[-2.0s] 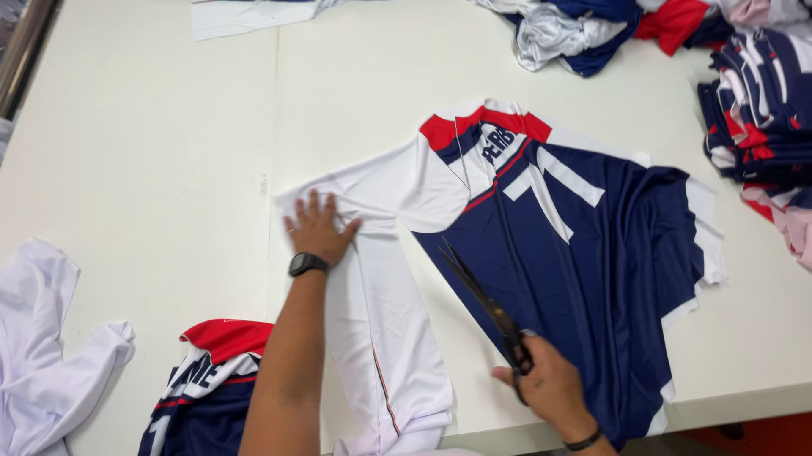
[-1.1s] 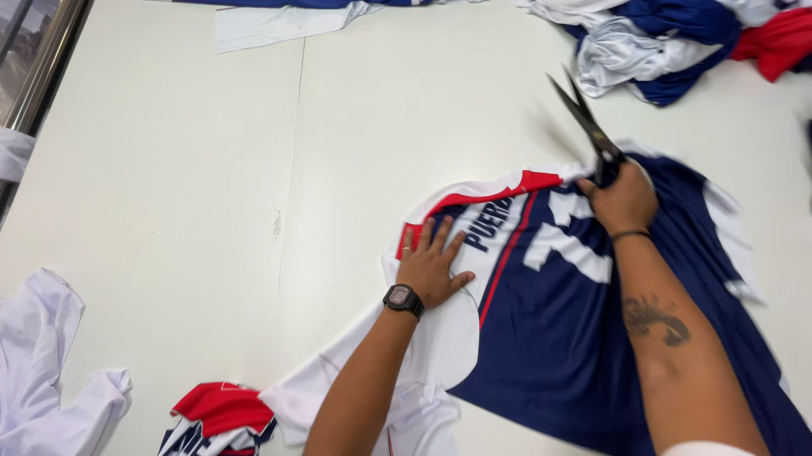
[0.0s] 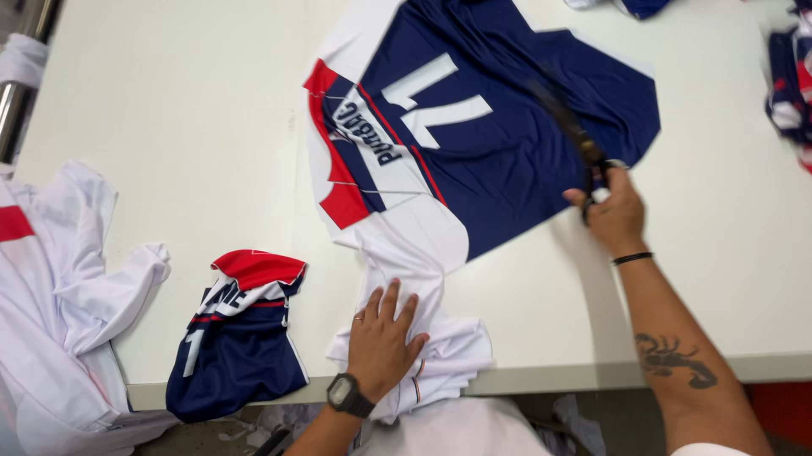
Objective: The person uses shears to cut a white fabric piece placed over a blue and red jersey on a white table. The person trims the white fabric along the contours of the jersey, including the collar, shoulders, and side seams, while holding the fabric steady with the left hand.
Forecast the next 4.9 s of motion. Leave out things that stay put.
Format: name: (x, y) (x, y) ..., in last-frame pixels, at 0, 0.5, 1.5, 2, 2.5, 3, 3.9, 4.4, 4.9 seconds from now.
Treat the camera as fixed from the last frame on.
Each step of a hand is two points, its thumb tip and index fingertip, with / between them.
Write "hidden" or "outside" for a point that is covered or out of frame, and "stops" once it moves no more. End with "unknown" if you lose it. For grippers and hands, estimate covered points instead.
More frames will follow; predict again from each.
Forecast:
large black shears: (584, 146) (565, 207) (547, 229) (537, 240) (545, 292) (489, 408) (480, 393) (485, 382) (496, 385)
navy and red number 71 jersey panel: (488, 108) (476, 174) (499, 177) (509, 147) (494, 169) (457, 176) stops
white fabric piece with thin stripe: (412, 317) (437, 379) (437, 352) stops
left hand: (424, 342)/(411, 300) (435, 388)/(442, 339) (478, 252)/(470, 217) (417, 243)/(396, 194) (444, 304)/(436, 252) (443, 332)/(435, 274) (447, 323)/(435, 268) stops
right hand: (566, 198)/(603, 175) (543, 256)/(578, 248) (459, 257)/(480, 236) (531, 288)/(566, 253) (525, 352)/(538, 344) outside (459, 427)/outside (471, 411)/(476, 443) (479, 415)/(492, 446)

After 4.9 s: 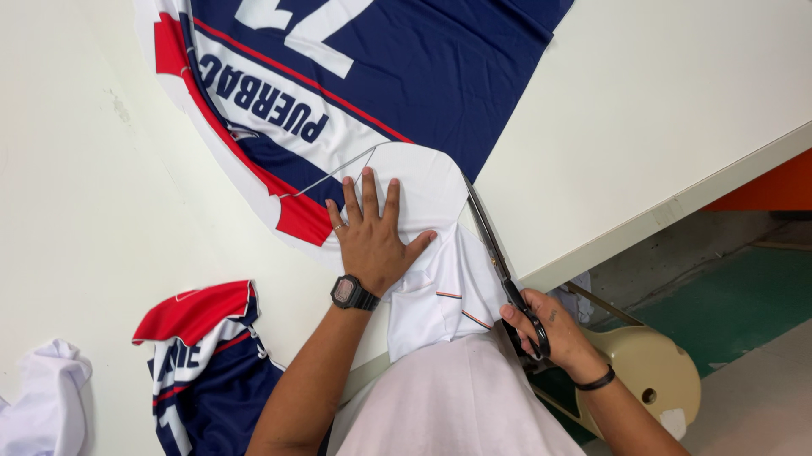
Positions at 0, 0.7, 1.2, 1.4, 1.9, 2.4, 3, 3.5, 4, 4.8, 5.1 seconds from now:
large black shears: (502, 270) (506, 261) (511, 259) (510, 255) (518, 245) (527, 242) (539, 220) (548, 212) (560, 209) (547, 202) (538, 196)
left hand: (434, 234)/(395, 182) (445, 230)/(395, 187) (444, 230)/(394, 189) (445, 230)/(395, 189) (448, 229)/(397, 188) (450, 233)/(395, 191) (455, 225)/(394, 194) (459, 224)/(398, 193) (464, 227)/(400, 197) stops
right hand: (500, 306)/(519, 323) (522, 302)/(530, 321) (525, 292)/(537, 311) (521, 284)/(537, 303) (528, 281)/(554, 296) (543, 276)/(567, 285) (560, 252)/(585, 259) (573, 249)/(599, 249) (591, 242)/(616, 237) (576, 236)/(603, 232) (568, 227)/(596, 223)

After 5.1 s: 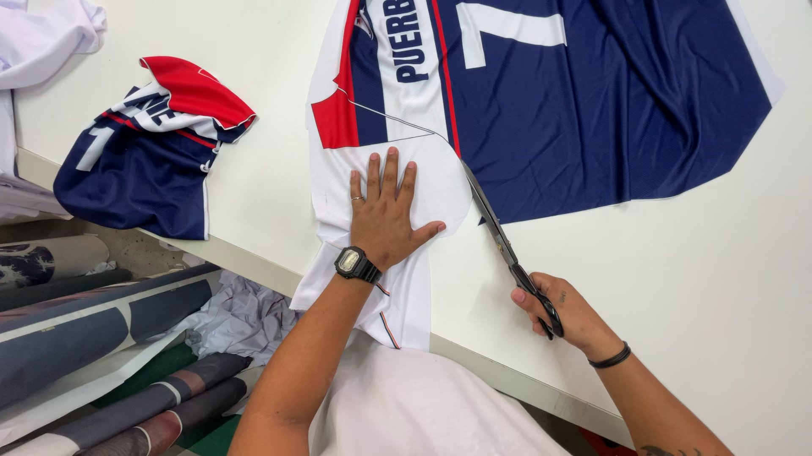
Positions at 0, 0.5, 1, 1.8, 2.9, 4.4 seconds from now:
large black shears: (507, 251) (508, 243) (512, 236) (519, 220) (524, 197) (605, 278)
navy and red number 71 jersey panel: (533, 76) (533, 76) (533, 76) (533, 76) (533, 76) (610, 144)
white fabric piece with thin stripe: (391, 269) (391, 269) (391, 269) (391, 269) (391, 269) (351, 115)
left hand: (441, 227)/(410, 164) (442, 227)/(410, 165) (443, 226)/(410, 164) (444, 228)/(411, 167) (444, 231)/(411, 171) (455, 77)/outside
right hand: (507, 290)/(527, 308) (511, 283)/(528, 297) (512, 277)/(536, 290) (531, 257)/(553, 267) (546, 237)/(572, 239) (563, 306)/(618, 313)

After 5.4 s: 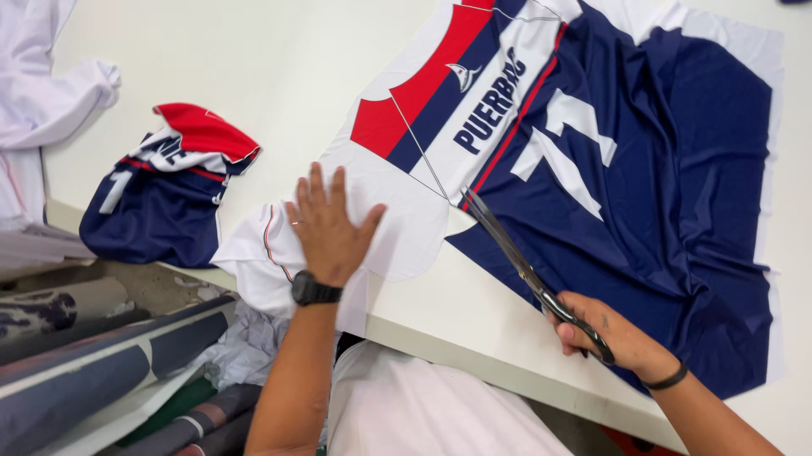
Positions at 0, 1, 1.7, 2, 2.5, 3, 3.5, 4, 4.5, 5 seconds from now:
large black shears: (530, 276) (511, 276) (513, 277) (520, 274) (515, 254) (520, 249) (508, 242) (492, 227) (488, 225) (468, 210)
left hand: (382, 211)/(337, 173) (398, 207)/(342, 163) (399, 207)/(343, 163) (398, 206)/(342, 162) (398, 206)/(341, 163) (397, 208)/(342, 166) stops
right hand: (559, 329)/(557, 325) (527, 325)/(543, 331) (528, 324)/(548, 331) (539, 320)/(556, 327) (536, 298)/(557, 303) (542, 295)/(571, 296) (533, 285)/(554, 287) (517, 268)/(541, 270) (510, 266)/(532, 269) (489, 248)/(514, 254)

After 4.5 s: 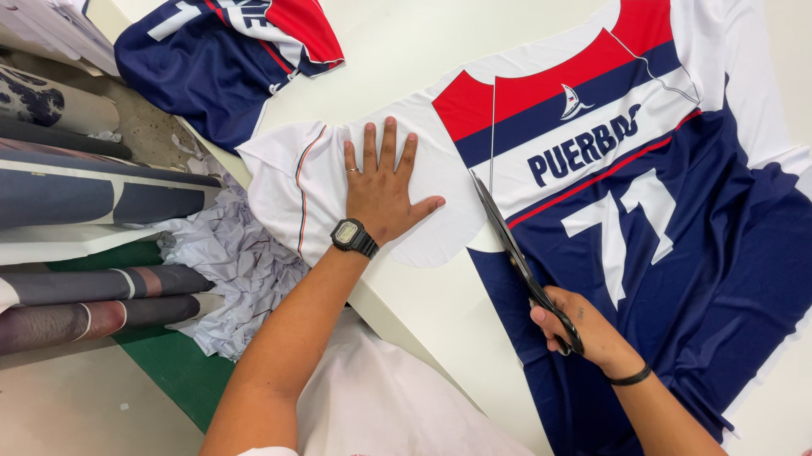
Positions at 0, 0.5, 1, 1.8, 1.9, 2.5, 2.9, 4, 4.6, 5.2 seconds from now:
large black shears: (519, 261) (510, 239) (505, 229) (494, 205) (491, 199) (482, 182) (479, 174) (629, 251) (600, 337) (722, 213)
navy and red number 71 jersey panel: (622, 253) (622, 253) (622, 253) (622, 253) (622, 253) (622, 253) (622, 253) (622, 253) (605, 277) (589, 246)
white fabric piece with thin stripe: (349, 193) (349, 193) (349, 193) (349, 193) (349, 193) (349, 193) (349, 193) (203, 304) hidden hidden
left hand: (441, 201)/(411, 135) (441, 200)/(410, 134) (441, 199)/(409, 132) (441, 199)/(409, 132) (441, 199)/(409, 130) (441, 196)/(407, 129) (441, 196)/(407, 129) (161, 302)/(149, 314) (437, 153)/(446, 122) (448, 157)/(477, 90)
right hand: (526, 308)/(537, 318) (517, 283)/(528, 297) (513, 269)/(525, 285) (502, 241)/(520, 261) (500, 232)/(518, 255) (492, 211)/(508, 237) (490, 200)/(504, 228) (578, 295)/(616, 293) (550, 349)/(596, 371) (646, 232)/(695, 249)

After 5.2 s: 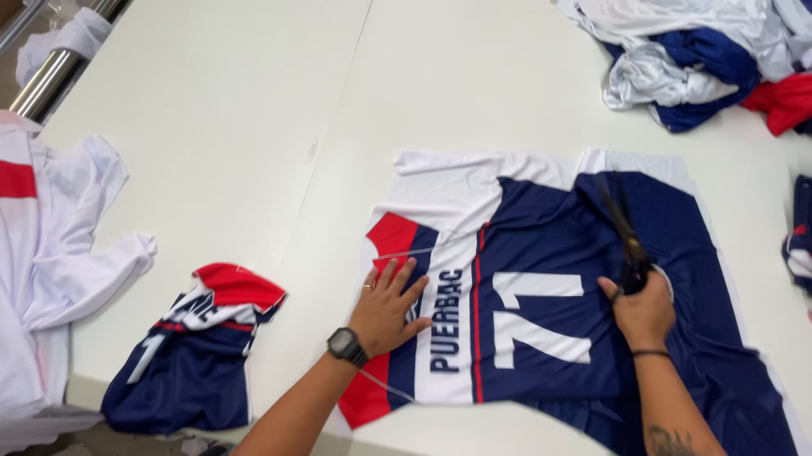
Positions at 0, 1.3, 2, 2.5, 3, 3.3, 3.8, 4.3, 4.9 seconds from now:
large black shears: (631, 243) (507, 430) (510, 430) (506, 425) (494, 412) (487, 404) (476, 392) (467, 375) (582, 314)
navy and red number 71 jersey panel: (571, 317) (562, 247) stops
left hand: (436, 321)/(428, 271) (441, 399)/(438, 365) (442, 398)/(438, 363) (441, 396)/(436, 362) (439, 392)/(434, 359) (437, 389)/(432, 356) (436, 389)/(431, 356) (437, 387)/(431, 355) outside
right hand: (600, 282)/(639, 274) outside outside outside (504, 449)/outside (500, 445)/outside (489, 433)/(516, 448) (481, 410)/(502, 427) (568, 368)/(602, 345)

